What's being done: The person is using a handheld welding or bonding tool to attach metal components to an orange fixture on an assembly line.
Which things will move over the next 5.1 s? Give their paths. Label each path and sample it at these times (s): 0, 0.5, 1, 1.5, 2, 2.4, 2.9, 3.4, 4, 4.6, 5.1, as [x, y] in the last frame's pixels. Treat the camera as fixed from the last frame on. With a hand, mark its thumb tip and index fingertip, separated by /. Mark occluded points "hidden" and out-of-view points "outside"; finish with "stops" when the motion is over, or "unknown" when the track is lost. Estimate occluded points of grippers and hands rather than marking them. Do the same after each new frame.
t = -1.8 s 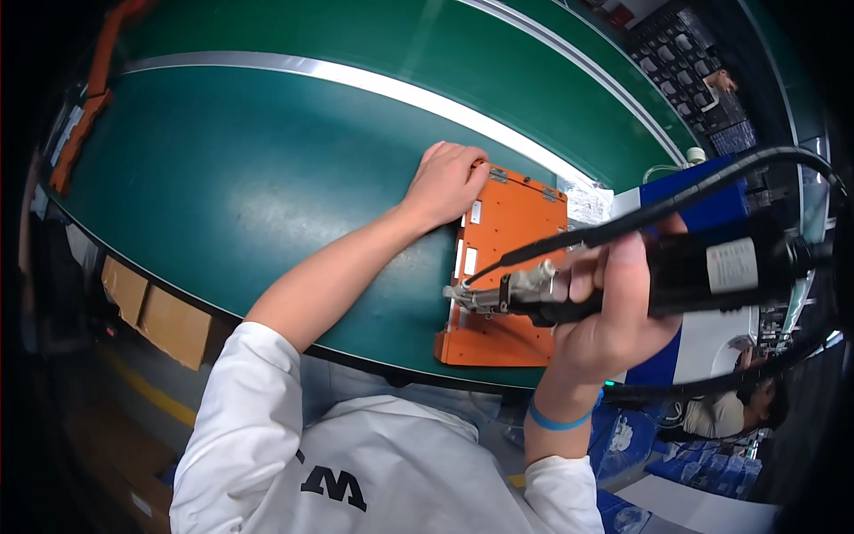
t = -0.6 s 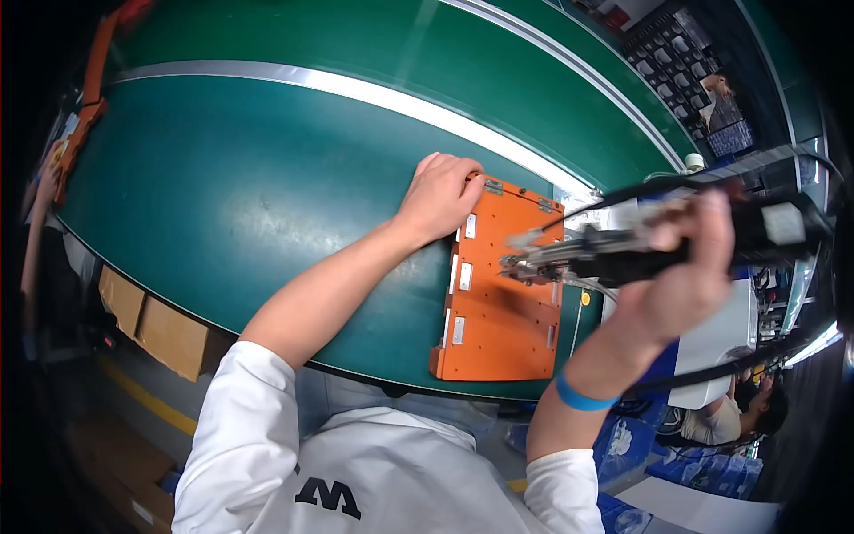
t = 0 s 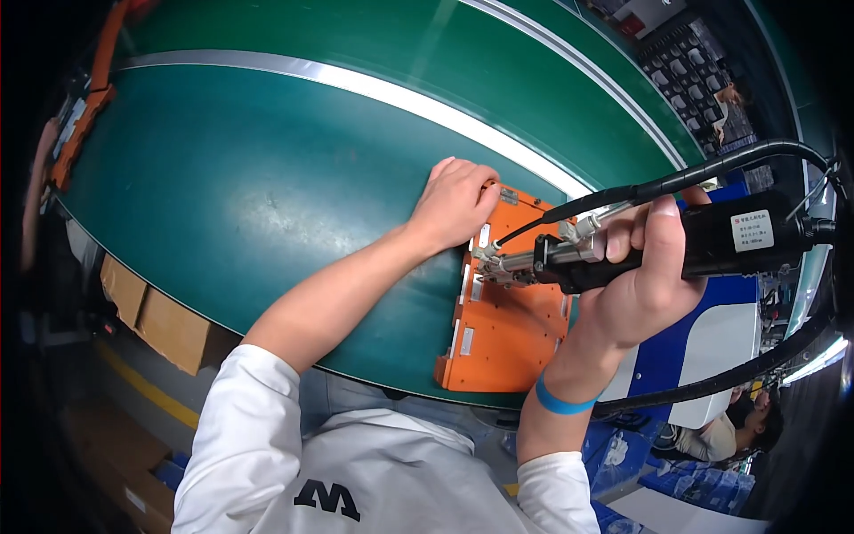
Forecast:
black power screwdriver: [654, 248] [645, 241] [683, 223] [638, 201] [686, 205] [678, 194] [637, 177] [624, 170] [685, 213] [642, 197] [692, 200]
left hand: [495, 186]/[492, 184] [495, 184]/[492, 183] [489, 180]/[489, 178] [488, 189]/[485, 184] [486, 180]/[487, 184] [487, 181]/[487, 184] [484, 188]/[488, 187] [491, 179]/[486, 185] [468, 229]/[454, 252] [471, 234]/[456, 256] [473, 243]/[446, 259]
right hand: [667, 200]/[672, 175] [645, 189]/[648, 172] [731, 167]/[722, 157] [650, 149]/[656, 132] [720, 146]/[726, 133] [717, 137]/[715, 120] [654, 121]/[659, 108] [631, 116]/[639, 108] [705, 154]/[709, 135] [646, 141]/[656, 129] [722, 144]/[722, 137]

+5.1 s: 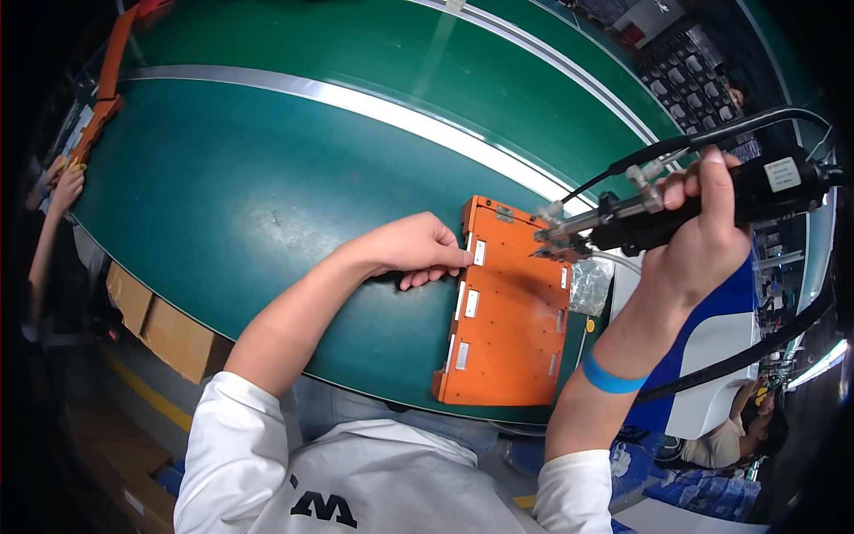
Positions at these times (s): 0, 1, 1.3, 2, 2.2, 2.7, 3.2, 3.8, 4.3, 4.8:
black power screwdriver: [681, 211] [614, 200] [604, 197] [634, 210] [692, 226] [673, 214] [676, 217] [696, 186] [729, 139] [729, 139]
orange hinged fixture lid: [510, 302] [510, 302] [510, 302] [510, 302] [510, 302] [510, 302] [510, 302] [510, 302] [510, 303] [606, 158]
left hand: [471, 258]/[445, 274] [467, 269]/[451, 277] [464, 268]/[448, 278] [462, 264]/[449, 277] [451, 243]/[444, 264] [475, 238]/[462, 266] [481, 243]/[463, 261] [477, 249]/[467, 242] [497, 403]/[525, 379] [608, 90]/[600, 70]
right hand: [710, 153]/[710, 146] [639, 155]/[648, 137] [629, 153]/[640, 137] [667, 151]/[664, 144] [760, 169]/[747, 167] [724, 154]/[723, 137] [721, 164]/[726, 151] [684, 183]/[705, 172] [517, 402]/[558, 357] [559, 370]/[580, 326]

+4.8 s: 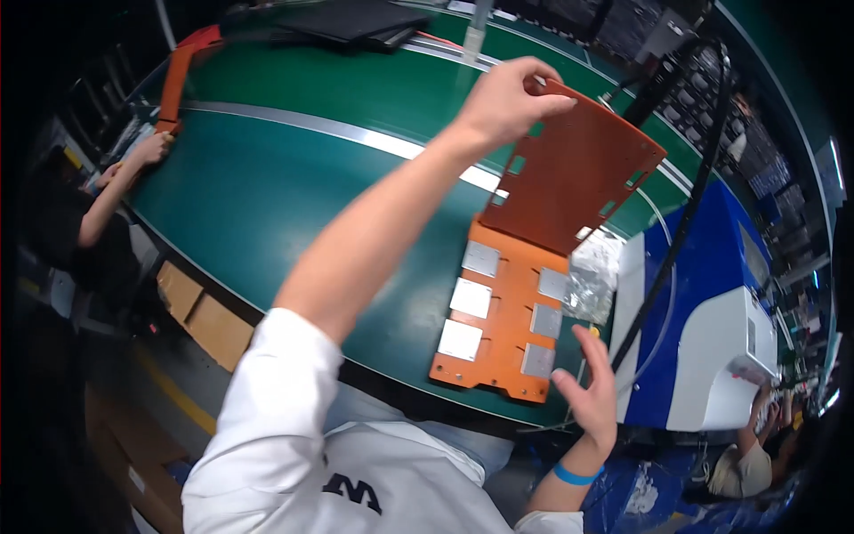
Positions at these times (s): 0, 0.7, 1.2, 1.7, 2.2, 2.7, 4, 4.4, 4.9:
square metal plate with black lens mount: [482, 259] [482, 259] [502, 247] [510, 340] [511, 351] [514, 363] [513, 378] [520, 398] [513, 383]
left hand: [560, 109]/[555, 96] [490, 218]/[480, 215] [496, 237]/[489, 252] [490, 345]/[491, 369] [486, 354]/[480, 381] [488, 360]/[488, 394] [490, 376]/[488, 400] [492, 395]/[483, 416] [485, 377]/[484, 406]
right hand: [558, 373]/[580, 331] [567, 302]/[577, 284] [582, 329]/[592, 313] [512, 369]/[535, 348] [513, 376]/[531, 353] [511, 387]/[531, 358] [501, 400]/[526, 381] [497, 407]/[522, 394] [499, 402]/[526, 384]

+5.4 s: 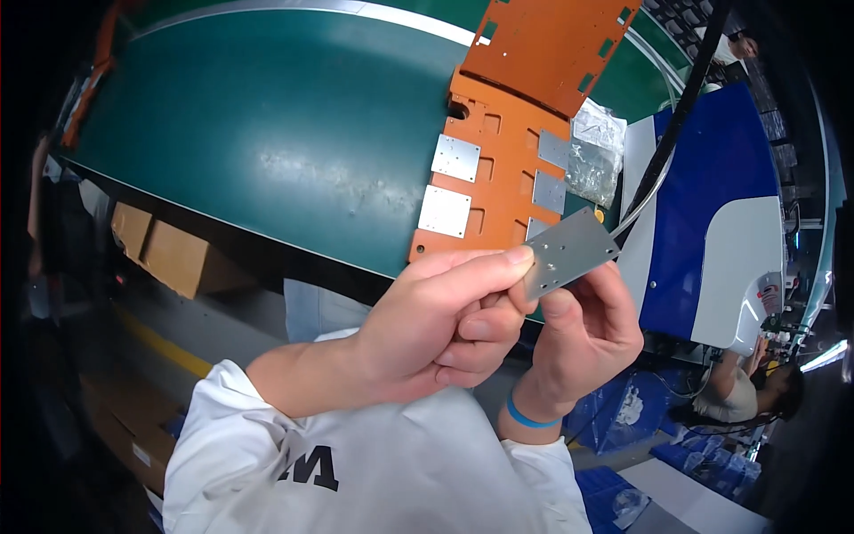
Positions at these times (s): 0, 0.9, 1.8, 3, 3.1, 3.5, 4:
square metal plate with black lens mount: [568, 252] [580, 262] [570, 290] [525, 305] [519, 307] [497, 241] [492, 214]
left hand: [508, 252]/[512, 304] [511, 253]/[523, 305] [532, 266]/[511, 304] [498, 294]/[501, 293] [493, 291]/[494, 293] [476, 232]/[478, 240] [475, 224]/[459, 217]
right hand: [532, 297]/[571, 252] [546, 300]/[593, 266] [525, 305]/[576, 282] [492, 301]/[528, 298] [490, 302]/[526, 296] [529, 279]/[553, 260] [491, 244]/[497, 233]

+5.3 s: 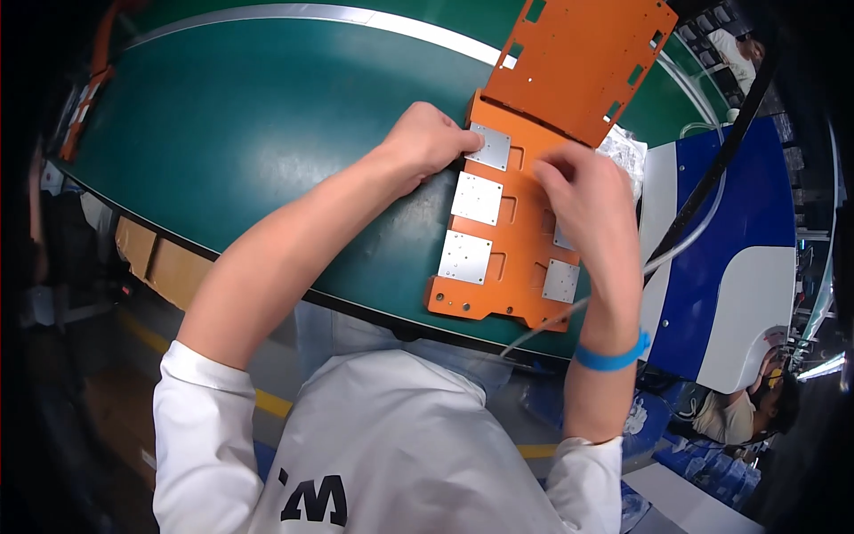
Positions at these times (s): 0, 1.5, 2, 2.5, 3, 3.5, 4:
black power screwdriver: hidden outside [710, 34] [723, 141] [633, 85] [616, 78] [601, 60]
right hand: [553, 163]/[558, 161] outside [718, 5]/[718, 9] [792, 92]/[778, 89] [674, 21]/[686, 14] [657, 15]/[674, 6] [633, 6]/[642, 3]

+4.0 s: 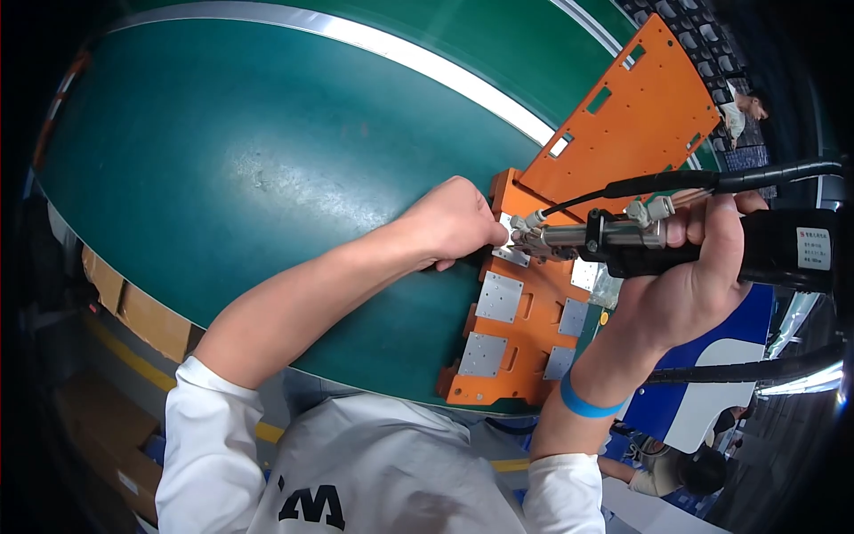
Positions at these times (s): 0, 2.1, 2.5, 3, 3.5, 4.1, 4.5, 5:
black power screwdriver: [674, 246] [760, 177] stops
square metal plate with black lens mount: [499, 298] [499, 298] [499, 298] [504, 293] [496, 159] [474, 17] stops
left hand: [498, 236]/[468, 242] [462, 287]/[448, 264] [475, 271]/[443, 276] [475, 250]/[464, 258] [383, 19]/[384, 14] [449, 245]/[437, 234] [460, 325]/[432, 317] [464, 312]/[445, 320]
right hand: [723, 196]/[728, 185] [630, 190]/[631, 181] [601, 295]/[599, 301] [573, 313]/[573, 324] [648, 217]/[652, 215] [636, 199]/[637, 194] [586, 332]/[584, 335] [572, 342]/[570, 348]

